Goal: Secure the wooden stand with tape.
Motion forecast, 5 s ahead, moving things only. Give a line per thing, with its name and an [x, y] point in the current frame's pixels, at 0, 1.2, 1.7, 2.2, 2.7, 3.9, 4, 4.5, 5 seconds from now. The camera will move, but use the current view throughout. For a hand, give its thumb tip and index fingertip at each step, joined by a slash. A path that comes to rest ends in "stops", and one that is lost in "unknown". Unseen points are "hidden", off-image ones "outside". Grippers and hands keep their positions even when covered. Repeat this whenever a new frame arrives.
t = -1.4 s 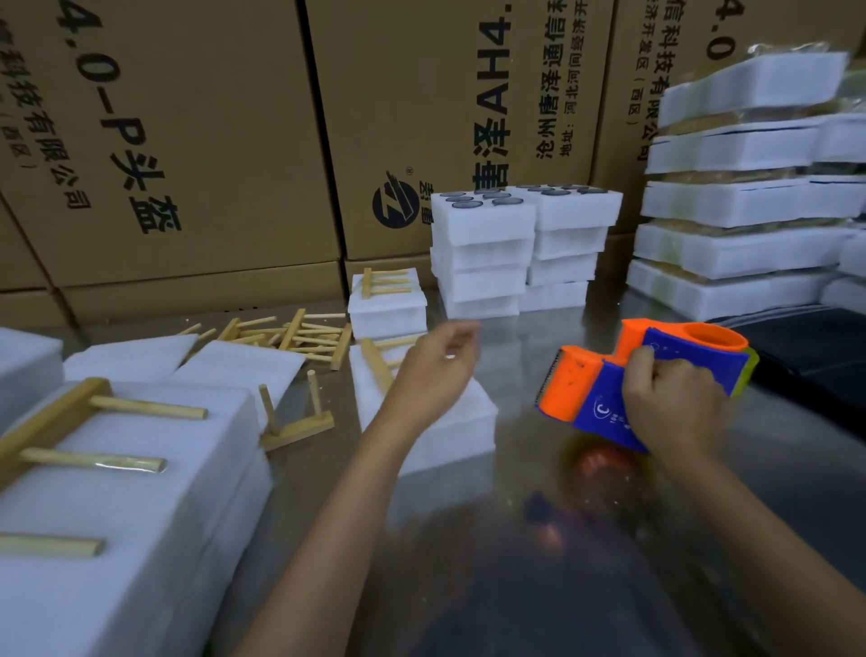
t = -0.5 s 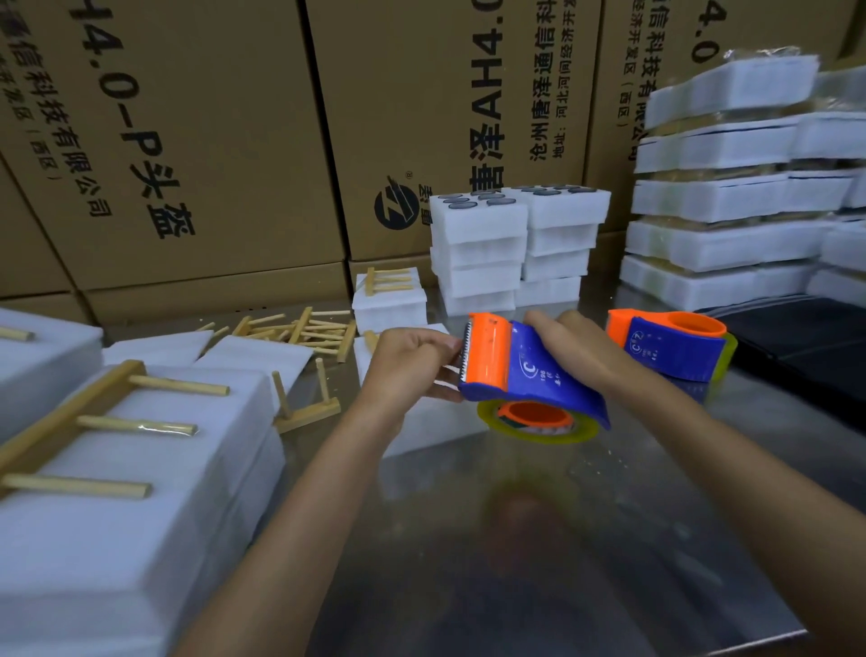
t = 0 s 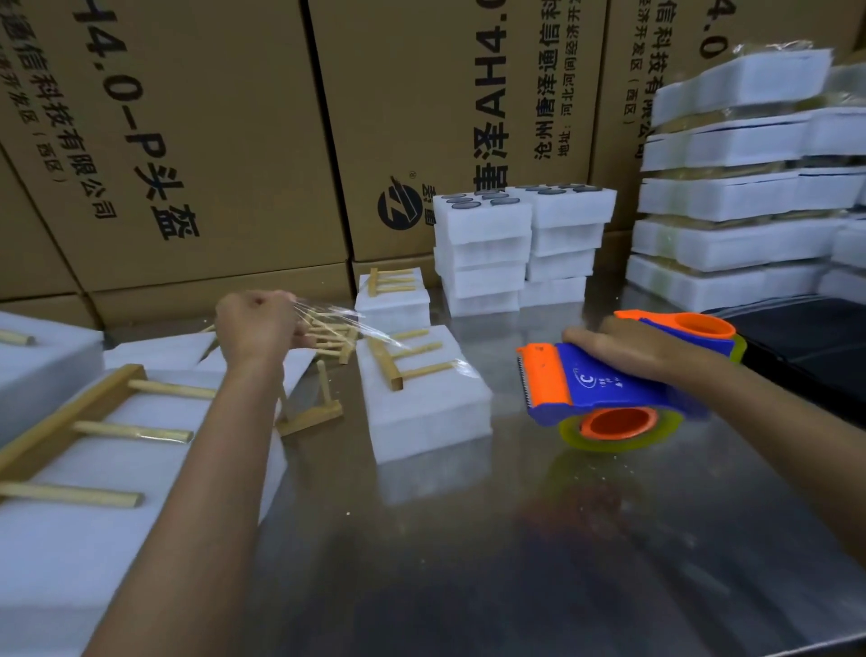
orange and blue tape dispenser: [602, 389] [529, 352] [533, 352] [583, 333] [594, 343] [558, 341] [554, 339] [565, 344] [565, 344]
left hand: [279, 307]/[301, 305] [354, 386]/[352, 394] [423, 288]/[427, 271] [463, 332]/[459, 324] [500, 333]/[497, 349] [497, 316]/[506, 318] [495, 317]/[506, 318] [493, 328]/[519, 336] [389, 317]/[378, 286]
right hand: [554, 324]/[577, 362] [491, 321]/[517, 322] [491, 319]/[519, 322] [539, 292]/[567, 305] [547, 306]/[579, 314] [548, 306]/[572, 328] [547, 317]/[572, 340] [504, 335]/[524, 326] [477, 384]/[490, 362]

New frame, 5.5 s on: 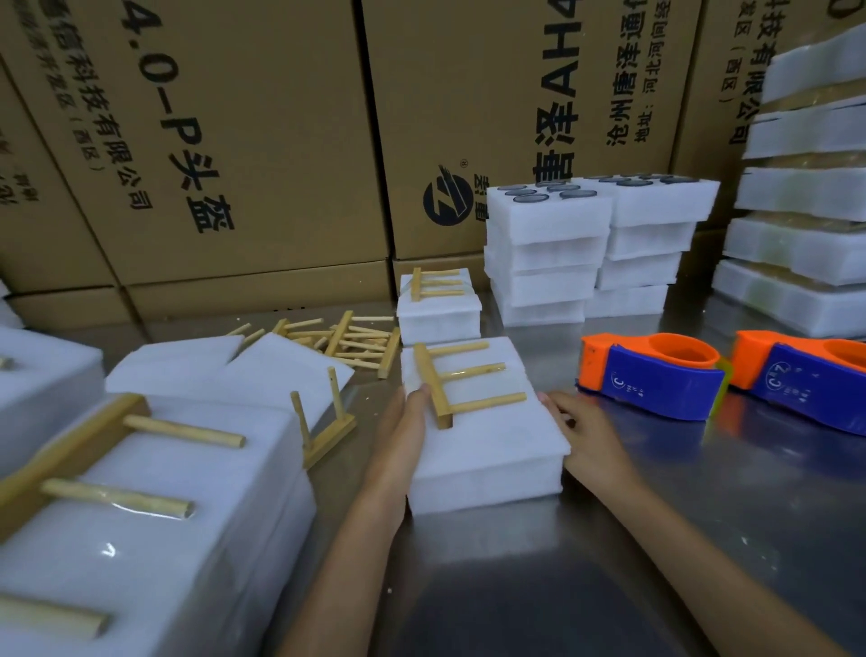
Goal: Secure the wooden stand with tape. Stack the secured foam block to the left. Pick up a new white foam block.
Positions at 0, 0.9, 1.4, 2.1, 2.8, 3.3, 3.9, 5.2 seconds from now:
white foam block with foam cover: [483, 427] [495, 357] [483, 376] [445, 257] [443, 272] stops
wooden three-peg stand: [457, 379] [513, 305] [480, 332] [448, 228] [450, 246] stops
white foam block holding six cups: [549, 210] [549, 210] [549, 210] [549, 210] [533, 213] [515, 171] [489, 430] [507, 471]
thin white foam sheet: [271, 379] [271, 379] [271, 379] [271, 379] [271, 379] [271, 379] [271, 379] [392, 301]
left hand: [423, 374]/[428, 375] [411, 360]/[431, 352] [415, 387]/[411, 364] [407, 384]/[424, 377] [415, 394]/[433, 387] [411, 394]/[429, 389] [417, 386]/[427, 372] [376, 393]/[398, 386]
right hand: [538, 397]/[527, 420] [552, 353]/[520, 341] [594, 326]/[555, 338] [435, 240]/[448, 266] [542, 236]/[543, 189] [532, 222]/[521, 180] [484, 502]/[470, 436] [448, 244]/[442, 241]

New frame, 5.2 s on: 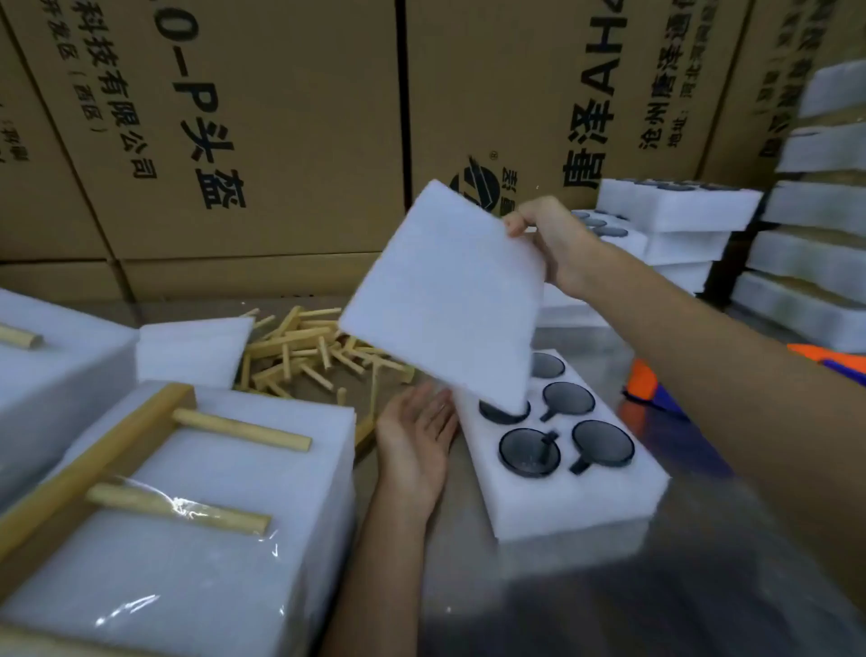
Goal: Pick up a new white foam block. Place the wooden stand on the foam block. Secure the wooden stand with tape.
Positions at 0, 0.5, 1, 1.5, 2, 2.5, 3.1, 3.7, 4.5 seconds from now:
orange and blue tape dispenser: [656, 389] [656, 389] [656, 389] [656, 389] [711, 378] [717, 354] [666, 302] [630, 326] [687, 348]
thin white foam sheet: [447, 294] [545, 414] [550, 422] stops
wooden three-peg stand: [363, 427] [363, 427] [358, 381] [521, 380] [529, 384] [559, 390] stops
left hand: [418, 392]/[438, 385] [503, 403]/[473, 374] [475, 390]/[470, 381] [518, 383]/[482, 352] [545, 407]/[506, 379] [522, 351]/[516, 329] [570, 283]/[590, 292] [538, 296]/[577, 311] [380, 337]/[400, 341]
right hand: [509, 237]/[502, 233] [500, 336]/[499, 328] [400, 327]/[393, 339] [581, 365]/[577, 372] [670, 376]/[732, 372] [702, 316]/[726, 333] [660, 258]/[649, 278] [653, 262]/[681, 319] [636, 276]/[682, 306]

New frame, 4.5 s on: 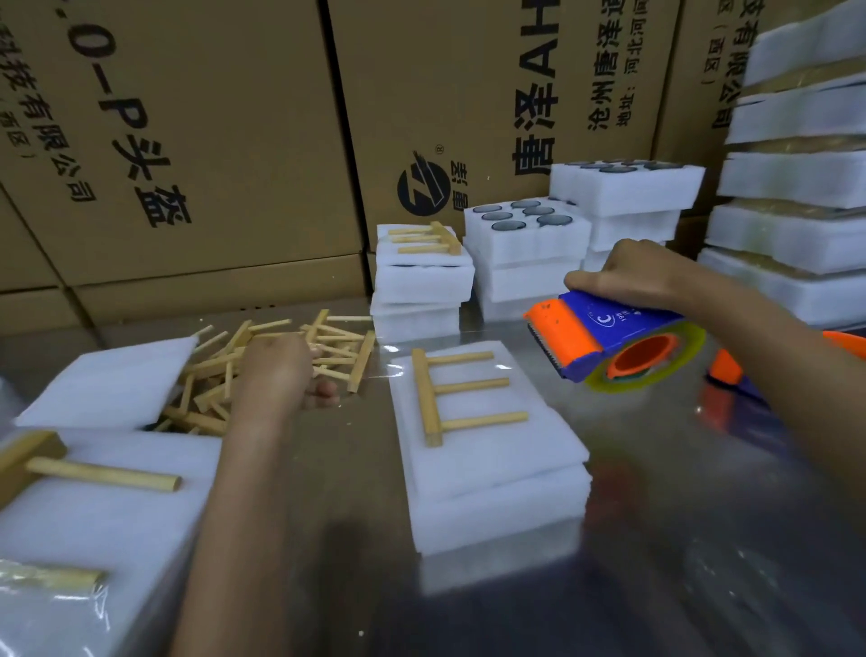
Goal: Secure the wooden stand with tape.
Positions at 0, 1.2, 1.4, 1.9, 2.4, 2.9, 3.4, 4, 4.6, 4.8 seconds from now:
orange and blue tape dispenser: [616, 339] [603, 378] [606, 376] [619, 411] [618, 444] [736, 445] [731, 452] [726, 449] [766, 467] [762, 468]
white foam block holding six cups: [494, 481] [494, 481] [494, 481] [472, 539] [479, 606] stops
thin white foam sheet: [484, 423] [484, 423] [484, 423] [472, 465] [466, 521] stops
wooden three-peg stand: [451, 392] [451, 392] [465, 385] [450, 439] [448, 511] stops
left hand: [296, 354]/[316, 357] [446, 346]/[412, 380] [488, 382]/[414, 361] [465, 419]/[435, 381] [488, 403]/[466, 371] [493, 413]/[471, 382] [515, 385]/[480, 386] [574, 387]/[567, 421] [601, 448]/[603, 476] [635, 458]/[629, 461]
right hand: [560, 268]/[608, 296] [554, 313]/[590, 338] [562, 308]/[603, 338] [577, 332]/[617, 367] [569, 361]/[607, 396] [671, 359]/[687, 373] [668, 367]/[700, 399] [670, 364]/[701, 390] [691, 381]/[749, 417] [687, 380]/[755, 419]

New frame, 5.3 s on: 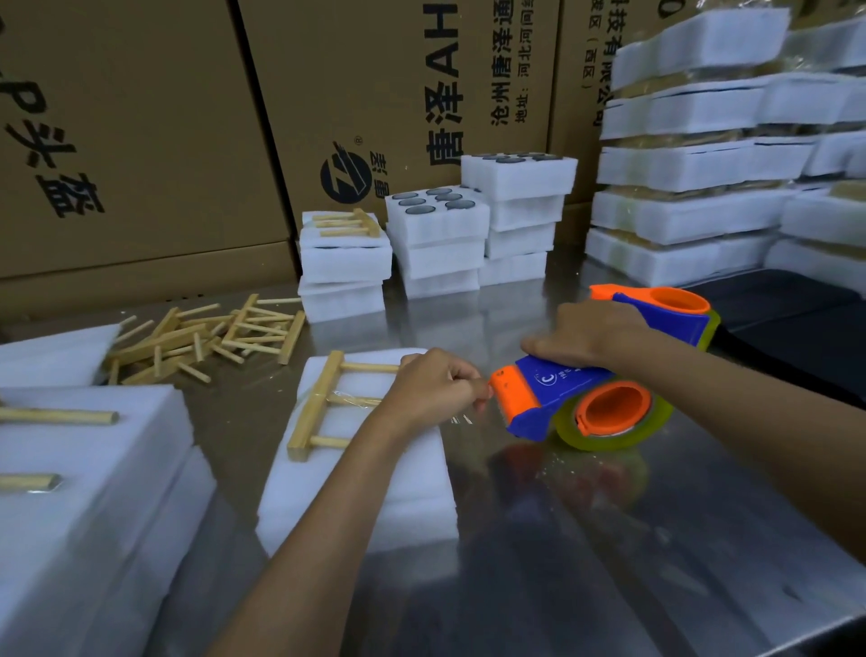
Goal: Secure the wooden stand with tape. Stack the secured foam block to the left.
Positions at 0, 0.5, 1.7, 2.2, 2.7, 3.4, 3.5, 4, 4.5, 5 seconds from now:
orange and blue tape dispenser: [582, 396] [574, 372] [580, 382] stops
white foam block holding six cups: [365, 481] [365, 481] [365, 481] [358, 472] [354, 384] [348, 198] [348, 195] [343, 204] stops
thin white foam sheet: [360, 431] [360, 431] [360, 431] [359, 427] [357, 348] [345, 180] stops
wooden three-peg stand: [336, 402] [336, 402] [336, 402] [331, 404] [335, 323] [337, 165] [331, 169] stops
white foam block holding six cups: [437, 214] [437, 214] [437, 214] [437, 214] [437, 214] [437, 214] [437, 214] [443, 212] [454, 190] [393, 347]
left hand: [491, 386]/[486, 407] [472, 362]/[486, 370] [375, 306]/[387, 287] [317, 384]/[342, 384] [315, 383]/[305, 346] [315, 171]/[323, 181] [315, 178]/[319, 196] [437, 232]/[430, 207] [440, 219]/[444, 192] [369, 413]/[378, 355]
right hand: [520, 336]/[559, 345] [548, 314]/[593, 343] [447, 439]/[472, 416] [411, 427]/[410, 404] [409, 365]/[402, 338] [403, 359]/[390, 358] [409, 358]/[395, 358] [404, 353]/[386, 357] [410, 353]/[393, 360] [461, 323]/[420, 327]

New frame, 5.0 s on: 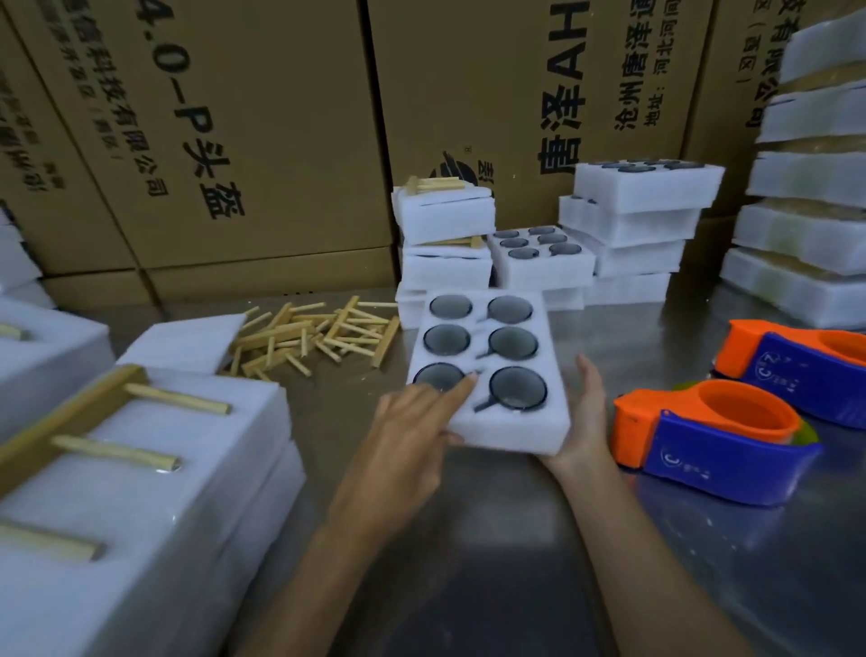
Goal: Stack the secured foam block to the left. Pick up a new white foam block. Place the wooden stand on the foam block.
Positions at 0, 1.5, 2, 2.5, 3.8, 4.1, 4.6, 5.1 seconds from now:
white foam block holding six cups: [484, 368] [457, 405] [455, 404] [457, 405] [463, 435] stops
thin white foam sheet: [184, 344] hidden hidden hidden [461, 388] stops
wooden three-peg stand: [371, 339] [371, 339] [371, 339] [371, 339] [371, 339] [378, 327] [364, 303] [462, 368]
right hand: [562, 350]/[515, 350] [491, 382]/[481, 358] [491, 381]/[479, 357] [490, 382]/[482, 357] [501, 376]/[490, 363] [505, 382]/[494, 382] [506, 379]/[490, 377] [497, 349]/[479, 359]

